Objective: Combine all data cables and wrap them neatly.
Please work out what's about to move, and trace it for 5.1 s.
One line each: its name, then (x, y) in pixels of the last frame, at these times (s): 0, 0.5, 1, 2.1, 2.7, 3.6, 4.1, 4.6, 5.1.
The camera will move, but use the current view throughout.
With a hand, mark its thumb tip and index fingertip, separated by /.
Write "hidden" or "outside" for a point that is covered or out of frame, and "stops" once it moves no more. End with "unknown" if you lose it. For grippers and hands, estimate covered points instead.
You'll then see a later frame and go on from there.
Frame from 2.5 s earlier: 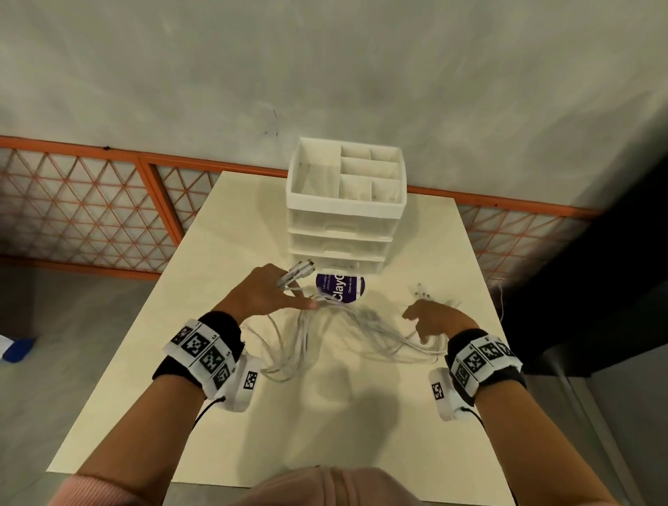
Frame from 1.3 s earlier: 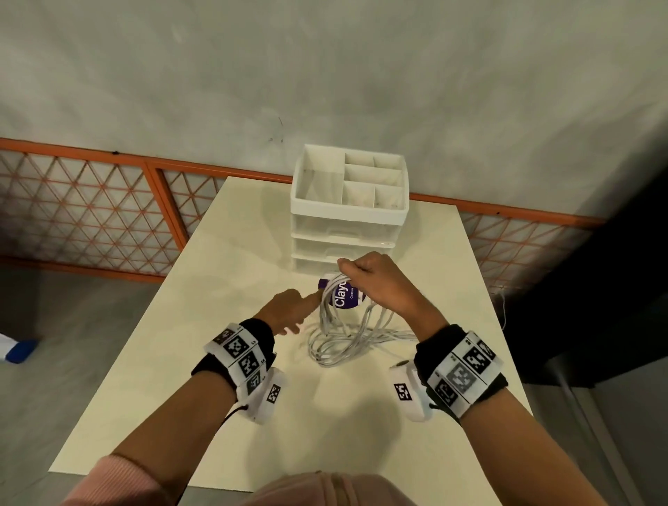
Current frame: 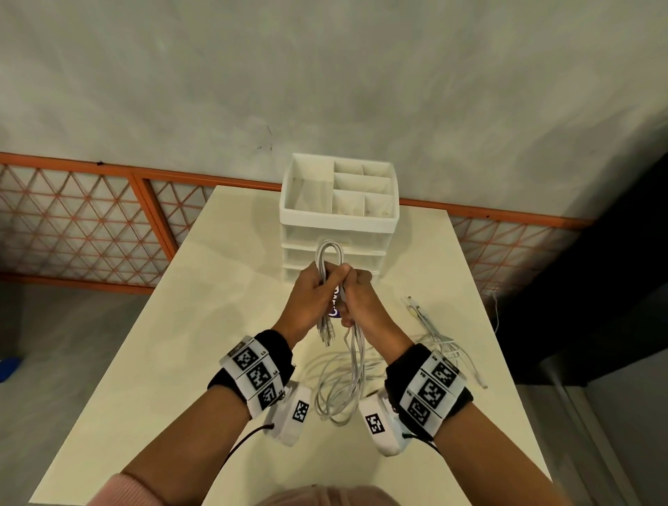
bundle of white data cables: (339, 323) (321, 288) (316, 303) (341, 279) (340, 289) (349, 275) (345, 276) (315, 252) (319, 254)
left hand: (346, 265)/(347, 285) (268, 224)/(279, 240) (277, 222)/(280, 241) (355, 243)/(366, 263) (349, 239)/(364, 288) (369, 256)/(353, 286) (368, 257)/(368, 282) (321, 221)/(333, 242) (314, 207)/(326, 228)
right hand: (346, 265)/(336, 281) (327, 280)/(344, 319) (332, 307)/(334, 344) (345, 280)/(356, 246) (361, 235)/(374, 268) (379, 233)/(360, 267) (365, 228)/(337, 245) (348, 273)/(349, 264) (332, 283)/(319, 255)

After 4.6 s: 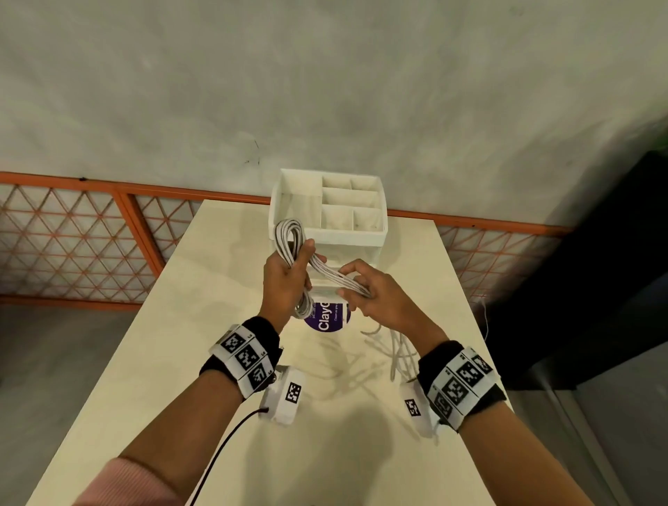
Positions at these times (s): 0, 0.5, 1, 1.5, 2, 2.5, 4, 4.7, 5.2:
bundle of white data cables: (305, 269) (309, 271) (296, 274) (282, 267) (290, 274) (332, 277) (350, 341) (340, 291) (332, 295)
left hand: (310, 238)/(322, 259) (304, 224)/(316, 245) (285, 227)/(294, 245) (270, 214)/(277, 235) (306, 227)/(299, 247) (353, 253)/(362, 275) (393, 313)/(365, 342) (347, 254)/(352, 288) (351, 266)/(362, 274)
right hand: (338, 289)/(339, 280) (322, 300)/(309, 272) (323, 312)/(307, 281) (333, 335)/(326, 332) (338, 317)/(328, 318) (338, 293)/(359, 255) (361, 264)/(368, 254) (360, 278)/(364, 271) (349, 290)/(355, 276)

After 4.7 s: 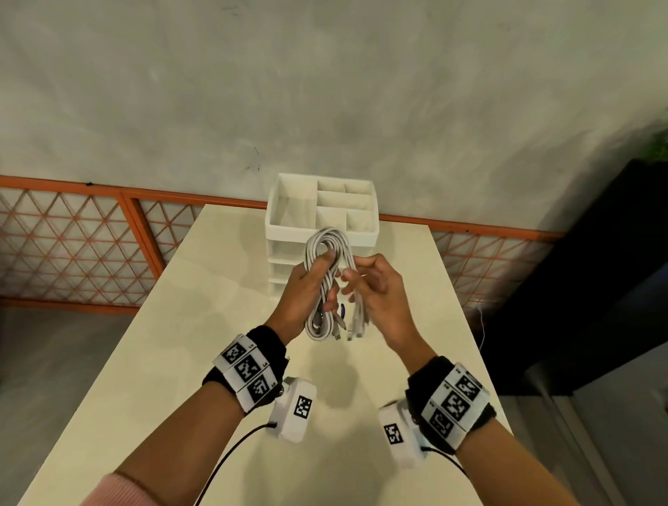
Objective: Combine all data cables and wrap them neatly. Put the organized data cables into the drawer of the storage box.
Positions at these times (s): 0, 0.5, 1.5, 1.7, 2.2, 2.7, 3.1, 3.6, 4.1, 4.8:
bundle of white data cables: (329, 284) (322, 288) (329, 289) (326, 293) (335, 281) (336, 300) (328, 307) (326, 315) (330, 314) (361, 292)
left hand: (335, 249)/(340, 280) (340, 261)/(350, 268) (342, 262)/(346, 270) (342, 265)/(347, 279) (358, 262)/(353, 274) (354, 281)/(354, 279) (322, 237)/(326, 264) (320, 252)/(311, 277) (319, 258)/(330, 277) (310, 282)/(324, 294)
right hand: (348, 272)/(352, 266) (338, 284)/(344, 271) (344, 285)/(347, 280) (343, 282)/(342, 282) (313, 311)/(308, 300) (322, 332)/(328, 330) (321, 343)/(329, 334) (316, 339)/(327, 335) (324, 334)/(330, 328) (358, 309)/(357, 298)

